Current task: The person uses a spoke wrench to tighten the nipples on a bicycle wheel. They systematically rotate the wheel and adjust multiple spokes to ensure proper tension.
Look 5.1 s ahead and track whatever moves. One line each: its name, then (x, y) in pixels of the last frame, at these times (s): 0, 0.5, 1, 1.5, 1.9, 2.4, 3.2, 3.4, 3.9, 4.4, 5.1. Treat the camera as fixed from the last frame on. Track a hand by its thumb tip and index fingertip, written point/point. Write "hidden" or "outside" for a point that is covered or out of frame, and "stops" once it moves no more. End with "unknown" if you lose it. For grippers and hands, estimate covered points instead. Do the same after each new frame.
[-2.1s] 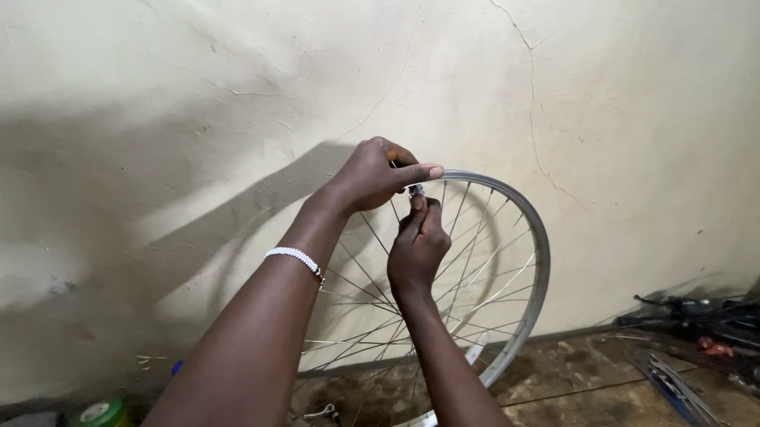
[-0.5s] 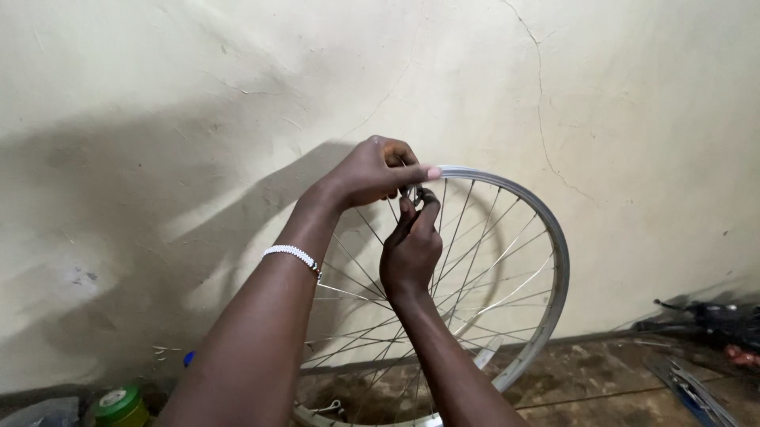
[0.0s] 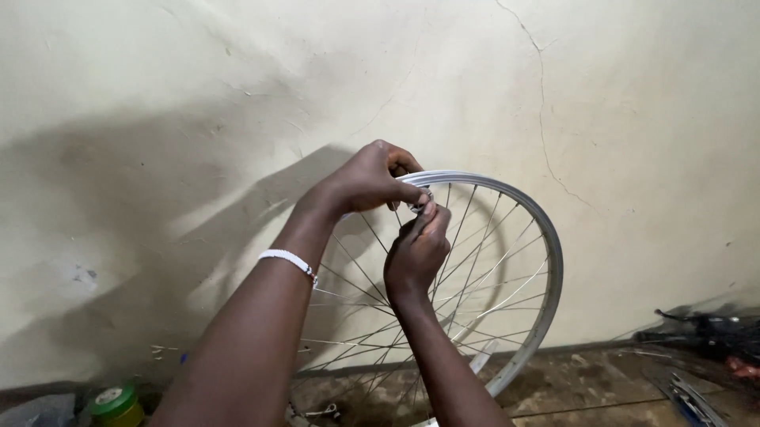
round metal spoke wrench: (420, 200) (416, 193) (411, 194) (409, 196) (409, 195) (405, 194) (406, 194) (400, 196) (408, 197) (404, 198) (434, 192)
left hand: (422, 202)/(421, 182) (428, 166)/(429, 173) (429, 176)/(422, 179) (422, 171)/(422, 163) (417, 174)/(410, 171) (417, 173)/(417, 166) (417, 175)/(410, 172) (418, 174)/(409, 173) (416, 174)/(406, 178) stops
right hand: (430, 202)/(419, 212) (415, 202)/(409, 204) (401, 196)/(424, 192) (437, 192)/(406, 204) (430, 201)/(427, 198) (393, 198)/(419, 196) (391, 196)/(418, 196) (395, 196)/(408, 195) (425, 198)/(411, 199) (413, 198)/(404, 202) (430, 190)/(442, 191)

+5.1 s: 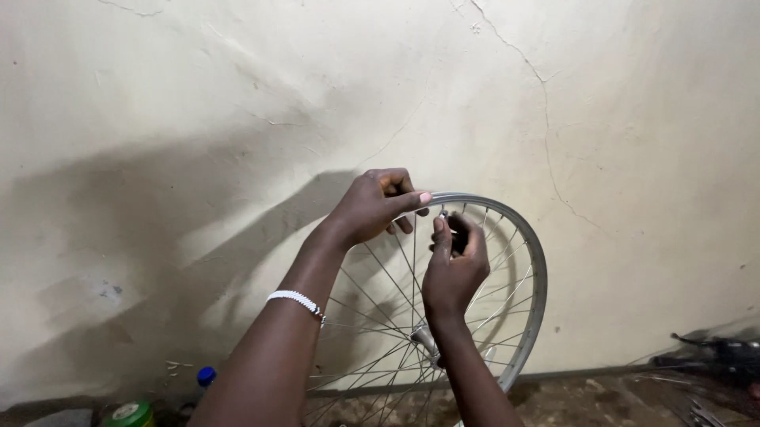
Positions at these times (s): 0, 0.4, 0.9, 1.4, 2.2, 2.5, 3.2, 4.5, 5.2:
silver spoked bicycle wheel: (419, 336) (419, 336) (417, 336) (418, 338) (425, 336) (424, 334) (429, 336) (440, 341) (425, 346)
round metal spoke wrench: (444, 219) (440, 220) (438, 217) (439, 217) (441, 217) (441, 216) (443, 217) (430, 219) (428, 227)
left hand: (424, 201)/(413, 208) (422, 203)/(412, 208) (420, 201)/(411, 207) (419, 205)/(411, 210) (420, 202)/(415, 205) (421, 201)/(416, 205) (419, 200)/(419, 200) (441, 191)/(426, 207) (438, 205)/(436, 203)
right hand: (440, 218)/(451, 219) (434, 216)/(451, 216) (446, 218)/(439, 223) (435, 216)/(441, 224) (427, 216)/(454, 214) (425, 215)/(447, 215) (458, 209)/(455, 213) (431, 225)/(422, 228) (437, 217)/(420, 235)

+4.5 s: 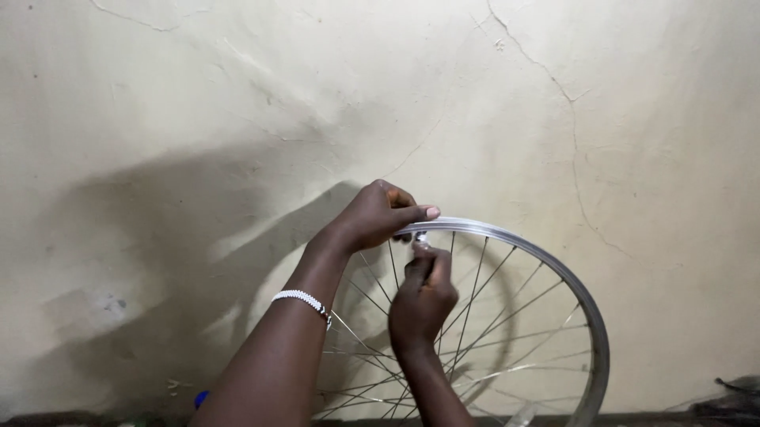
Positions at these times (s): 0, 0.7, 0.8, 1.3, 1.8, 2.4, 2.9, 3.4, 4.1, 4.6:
silver spoked bicycle wheel: (427, 368) (412, 373) (411, 373) (407, 368) (406, 375) (399, 371) (400, 370) (397, 371) (393, 368) (387, 370)
left hand: (433, 215)/(419, 230) (429, 228)/(430, 226) (429, 226)/(428, 224) (429, 228)/(421, 236) (428, 235)/(423, 235) (430, 229)/(433, 229) stops

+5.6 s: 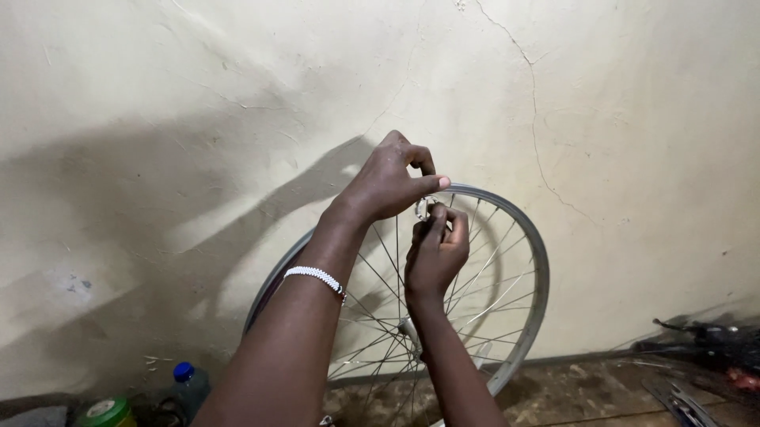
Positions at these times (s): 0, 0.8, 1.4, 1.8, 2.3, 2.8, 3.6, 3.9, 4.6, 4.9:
round metal spoke wrench: (425, 209) (420, 208) (427, 209) (422, 210) (422, 210) (460, 212) (446, 208) stops
right hand: (447, 208)/(435, 210) (437, 202)/(414, 212) (439, 205)/(443, 205) (440, 203)/(414, 217) (438, 208)/(420, 218) (464, 218)/(458, 223) (438, 216)/(445, 208) (443, 218)/(448, 209) (454, 213)/(438, 214) (454, 213)/(446, 211)

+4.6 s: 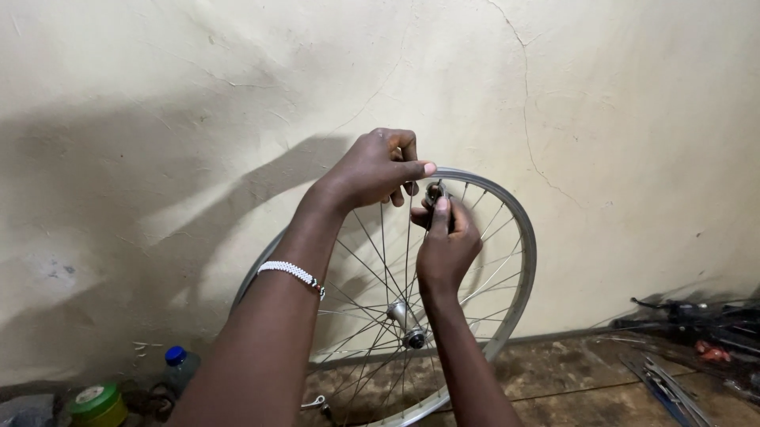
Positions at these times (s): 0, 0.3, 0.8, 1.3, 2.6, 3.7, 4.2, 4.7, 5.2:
silver spoked bicycle wheel: (392, 308) (392, 308) (414, 310) (400, 322) (405, 323) (409, 325) (414, 324) (418, 317) (406, 315)
left hand: (425, 171)/(414, 176) (424, 170)/(416, 172) (416, 175)/(429, 166) (433, 173)/(429, 194) (443, 175)/(410, 199) (438, 173)/(440, 163) (439, 173)/(444, 168) (448, 176)/(430, 182) (430, 177)/(414, 177)
right hand: (446, 199)/(430, 199) (445, 198)/(438, 196) (422, 199)/(443, 193) (400, 198)/(443, 208) (411, 194)/(420, 201) (441, 194)/(412, 218) (436, 205)/(417, 210) (417, 201)/(433, 204) (434, 196)/(403, 211)

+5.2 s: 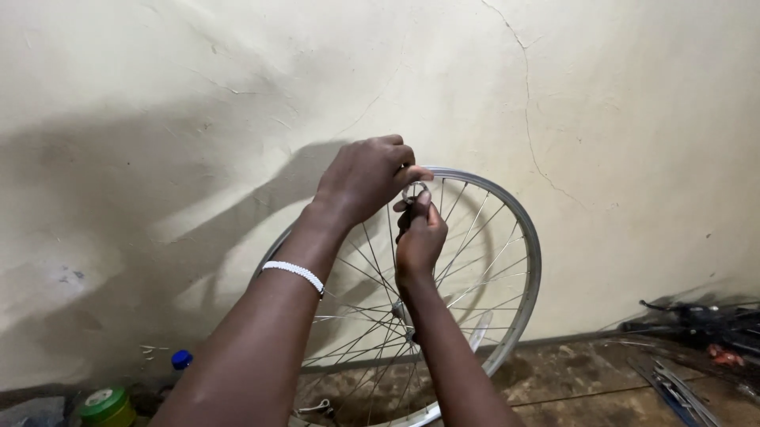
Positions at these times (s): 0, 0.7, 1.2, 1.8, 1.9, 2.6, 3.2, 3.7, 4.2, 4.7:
left hand: (421, 173)/(406, 174) (423, 190)/(409, 176) (424, 169)/(405, 190) (423, 194)/(399, 184) (425, 190)/(398, 182) (420, 181)/(403, 194) (418, 171)/(414, 177) (419, 172)/(417, 175) (416, 174)/(416, 175) (415, 173)/(416, 164)
right hand: (426, 192)/(396, 207) (408, 194)/(413, 187) (392, 199)/(411, 201) (428, 200)/(407, 208) (419, 198)/(413, 192) (398, 201)/(408, 195) (426, 196)/(401, 209) (410, 196)/(400, 201) (403, 189)/(420, 189) (431, 189)/(414, 194)

